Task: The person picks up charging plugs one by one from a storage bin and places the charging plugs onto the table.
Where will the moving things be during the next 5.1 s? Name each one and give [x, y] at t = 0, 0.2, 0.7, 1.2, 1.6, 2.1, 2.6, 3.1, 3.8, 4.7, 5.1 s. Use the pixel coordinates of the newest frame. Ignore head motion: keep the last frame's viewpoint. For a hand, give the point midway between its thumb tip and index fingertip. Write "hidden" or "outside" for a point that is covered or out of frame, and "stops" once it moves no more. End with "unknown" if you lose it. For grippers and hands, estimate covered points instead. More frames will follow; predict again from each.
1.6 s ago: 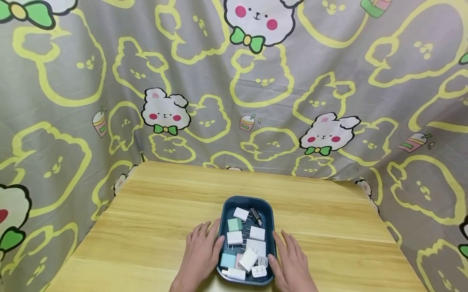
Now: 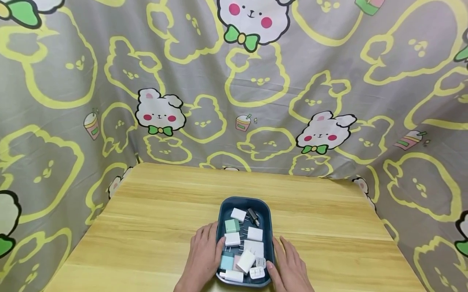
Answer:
dark blue storage bin: [244, 242] [244, 241] [251, 241] [260, 237] [268, 236] [278, 232] [284, 227] [289, 220] [295, 214] [299, 212] [299, 212]
left hand: [221, 231] [222, 232] [228, 230] [238, 227] [244, 224] [254, 222] [261, 218] [267, 212] [274, 205] [279, 203] [293, 213]
right hand: [268, 252] [268, 251] [271, 247] [282, 234] [288, 222] [296, 211] [301, 206] [305, 200] [309, 195] [313, 194] [314, 196]

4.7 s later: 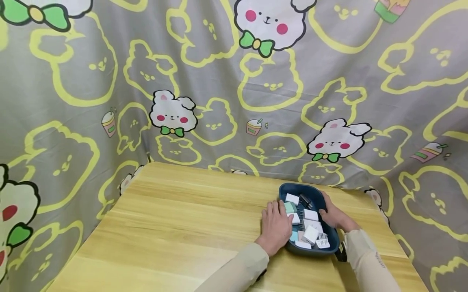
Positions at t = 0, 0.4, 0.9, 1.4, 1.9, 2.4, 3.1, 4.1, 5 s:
white charging plug: [311, 234] [311, 234] [311, 234] [309, 239] [311, 233] [316, 228] [303, 204] [275, 187] [265, 186]
left hand: [287, 209] [301, 220] [316, 241] [315, 243] [313, 237] [315, 229] [309, 211] [278, 188] [268, 189]

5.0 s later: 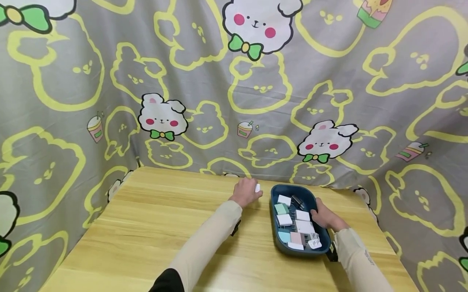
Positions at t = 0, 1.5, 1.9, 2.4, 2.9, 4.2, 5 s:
white charging plug: [257, 188] [249, 195] stops
left hand: [260, 191] [252, 202] [253, 200] [258, 183] [279, 188] [290, 223] [291, 223]

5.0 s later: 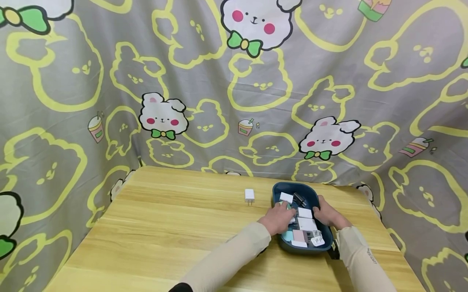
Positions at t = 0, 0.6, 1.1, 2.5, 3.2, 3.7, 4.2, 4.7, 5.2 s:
white charging plug: [291, 220] [292, 220] [291, 219] [292, 218] [291, 217] [289, 215] [290, 211] [292, 205] [292, 203]
left hand: [293, 221] [292, 221] [291, 220] [292, 219] [293, 217] [291, 217] [292, 212] [301, 208] [298, 206]

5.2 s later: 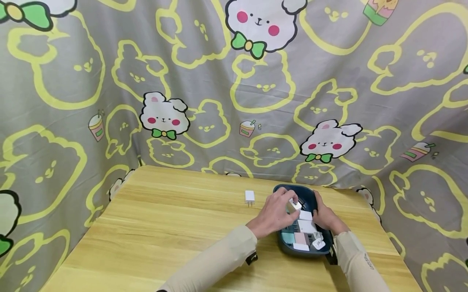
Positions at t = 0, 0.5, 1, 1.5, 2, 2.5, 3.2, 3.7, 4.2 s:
white charging plug: [294, 206] [291, 205] [281, 203] [268, 198] [250, 191] [242, 189] [237, 194] stops
left hand: [299, 208] [295, 207] [286, 207] [273, 201] [254, 192] [245, 191] [237, 195] stops

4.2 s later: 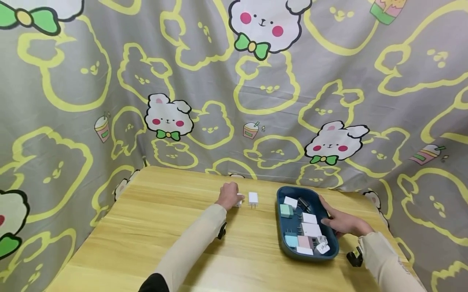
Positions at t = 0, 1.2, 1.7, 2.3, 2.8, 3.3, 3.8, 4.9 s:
left hand: [239, 197] [238, 194] [268, 192] [287, 206] [293, 211] stops

